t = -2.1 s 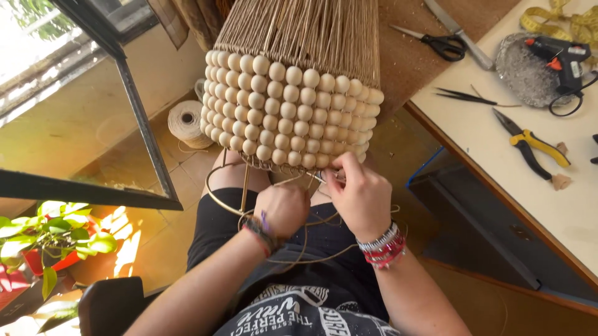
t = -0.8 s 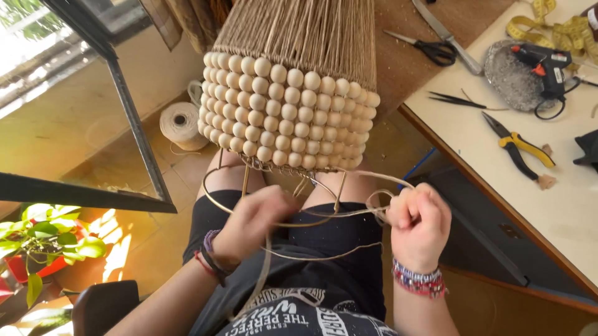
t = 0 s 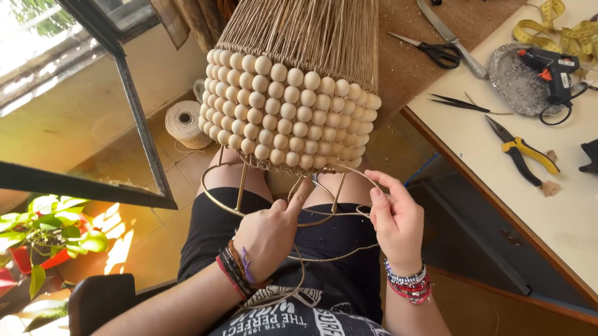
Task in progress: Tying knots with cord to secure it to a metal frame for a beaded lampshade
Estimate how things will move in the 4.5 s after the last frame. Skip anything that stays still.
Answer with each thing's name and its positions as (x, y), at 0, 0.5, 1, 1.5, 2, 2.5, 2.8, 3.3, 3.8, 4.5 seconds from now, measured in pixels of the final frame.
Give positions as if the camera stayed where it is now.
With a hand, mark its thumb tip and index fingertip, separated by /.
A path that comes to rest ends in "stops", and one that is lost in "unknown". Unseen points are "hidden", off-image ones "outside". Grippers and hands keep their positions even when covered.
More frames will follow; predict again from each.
beaded lampshade with metal frame: (292, 100) (291, 102) (292, 103) (290, 104) (292, 102) (292, 104) (292, 103) (287, 99) (282, 96) (279, 96)
long tan cord: (322, 259) (322, 261) (314, 264) (266, 234) (322, 262) (331, 206) (275, 217) (306, 244) (304, 240) (253, 204)
left hand: (287, 218)/(308, 182) (311, 199)/(308, 195) (275, 273)/(298, 234) (248, 235)/(236, 192) (308, 230)/(295, 225) (288, 229)/(297, 237) (245, 240)/(232, 255) (291, 195)/(277, 184) (308, 188)/(299, 208) (249, 250)/(226, 253)
right hand: (377, 189)/(367, 175) (357, 199)/(351, 183) (358, 196)/(347, 189) (344, 201)/(355, 174) (356, 187)/(346, 172) (376, 183)/(384, 199) (335, 191)/(346, 174) (291, 182)/(289, 189) (324, 184)/(316, 201) (293, 181)/(288, 173)

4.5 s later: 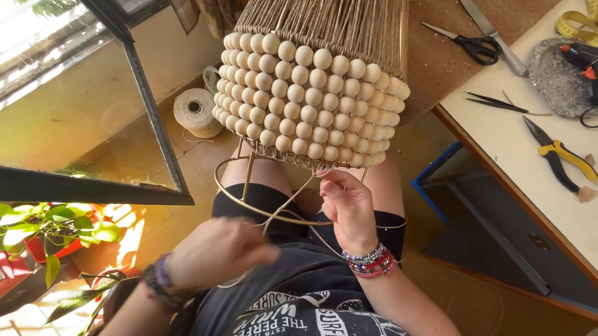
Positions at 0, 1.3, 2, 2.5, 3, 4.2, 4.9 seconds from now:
beaded lampshade with metal frame: (313, 93) (316, 101) (316, 101) (316, 99) (316, 95) (318, 94) (317, 105)
long tan cord: (282, 207) (318, 192) (327, 222) (323, 229) (316, 236) (282, 232) (307, 243)
left hand: (280, 255)/(254, 256) (302, 215)/(315, 193) (326, 233)/(337, 200) (313, 235)/(325, 198) (274, 182)/(263, 165) (262, 162)/(251, 179) (312, 176)/(314, 180)
right hand: (325, 184)/(319, 175) (328, 176)/(326, 175) (339, 170)/(335, 187) (333, 173)/(317, 188) (326, 194)/(327, 208) (320, 205)/(334, 227) (321, 215)/(321, 232)

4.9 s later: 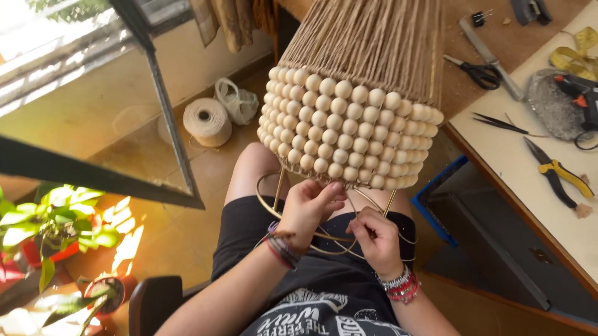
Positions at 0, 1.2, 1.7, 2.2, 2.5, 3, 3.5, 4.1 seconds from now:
beaded lampshade with metal frame: (349, 114) (352, 119) (354, 119) (357, 118) stops
long tan cord: (335, 245) (343, 256) (347, 254) (350, 241) (359, 244) stops
left hand: (340, 181)/(339, 185) (349, 191)/(346, 195) (345, 187)/(341, 192) (354, 196)/(353, 193) (356, 205)/(354, 209) (355, 202)/(356, 205) (353, 203)/(356, 195) (354, 204)/(352, 210)
right hand: (351, 217)/(348, 234) (359, 213)/(365, 230) (365, 207)/(370, 225) (372, 219)/(364, 216) (396, 220)/(388, 197) (417, 209)/(401, 190) (405, 200)/(400, 192) (392, 209)/(390, 204)

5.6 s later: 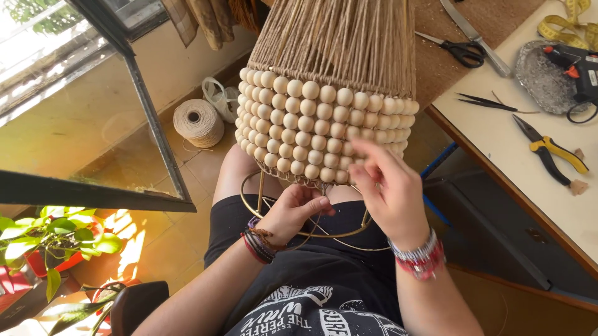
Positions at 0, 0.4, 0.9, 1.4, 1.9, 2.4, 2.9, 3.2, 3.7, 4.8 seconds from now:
left hand: (330, 198)/(329, 205) (330, 199)/(326, 206) (331, 198)/(329, 205) (330, 197)/(331, 205) (335, 197)/(335, 204) (336, 196)/(334, 205) (335, 197)/(331, 202) (334, 198)/(332, 205) (329, 194)/(333, 199) (310, 230)/(328, 206)
right hand: (355, 164)/(351, 143) (378, 204)/(377, 210) (363, 193)/(364, 198) (346, 191)/(343, 190) (343, 197)/(338, 188) (366, 200)/(367, 202) (338, 183)/(340, 186) (342, 186)/(345, 183) (350, 185)/(339, 181) (327, 221)/(323, 214)

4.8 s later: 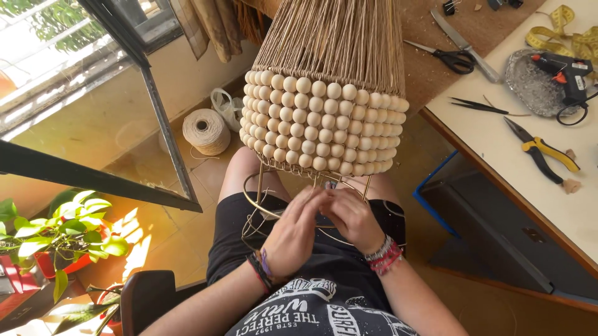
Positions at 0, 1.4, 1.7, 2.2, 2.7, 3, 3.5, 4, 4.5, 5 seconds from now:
long tan cord: (325, 235) (321, 232) (316, 239) (309, 201) (322, 234) (324, 236) (371, 219) (372, 230) (343, 236) (338, 247)
left hand: (308, 217)/(325, 195) (322, 192)/(315, 199) (324, 192)/(319, 187) (331, 186)/(328, 195) (320, 204)/(313, 215) (320, 222)/(318, 211) (333, 224)/(348, 196) (336, 193)/(339, 209) (305, 206)/(305, 208) (327, 188)/(320, 184)
right hand: (324, 212)/(321, 206) (319, 194)/(327, 199) (317, 201)/(322, 210) (319, 204)/(325, 204) (313, 186)/(314, 189) (320, 214)/(320, 230) (432, 272)/(435, 296) (409, 266)/(426, 234) (370, 223)/(358, 209) (330, 201)/(333, 210)

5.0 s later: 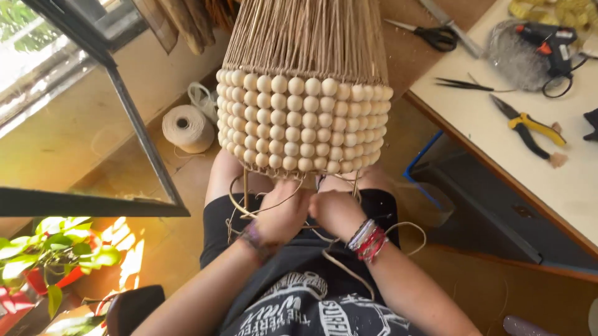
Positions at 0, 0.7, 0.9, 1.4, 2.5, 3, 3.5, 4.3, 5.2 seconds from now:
long tan cord: (327, 250) (341, 239) (341, 243) (325, 238) (319, 243) (342, 230) (313, 232) (313, 230) (304, 232)
left hand: (310, 192)/(303, 189) (312, 181)/(305, 194) (310, 185)/(299, 196) (302, 203)/(308, 189) (312, 182)/(320, 194) (289, 197)/(297, 187) (294, 228)/(310, 221) (307, 199)/(305, 193) (297, 193)/(296, 195)
right hand: (315, 204)/(319, 212) (304, 200)/(311, 208) (303, 197)/(308, 201) (307, 200)/(310, 221) (329, 236)/(328, 240) (427, 213)/(411, 197) (318, 206)/(313, 192) (303, 207)/(308, 220) (297, 189)/(299, 191)

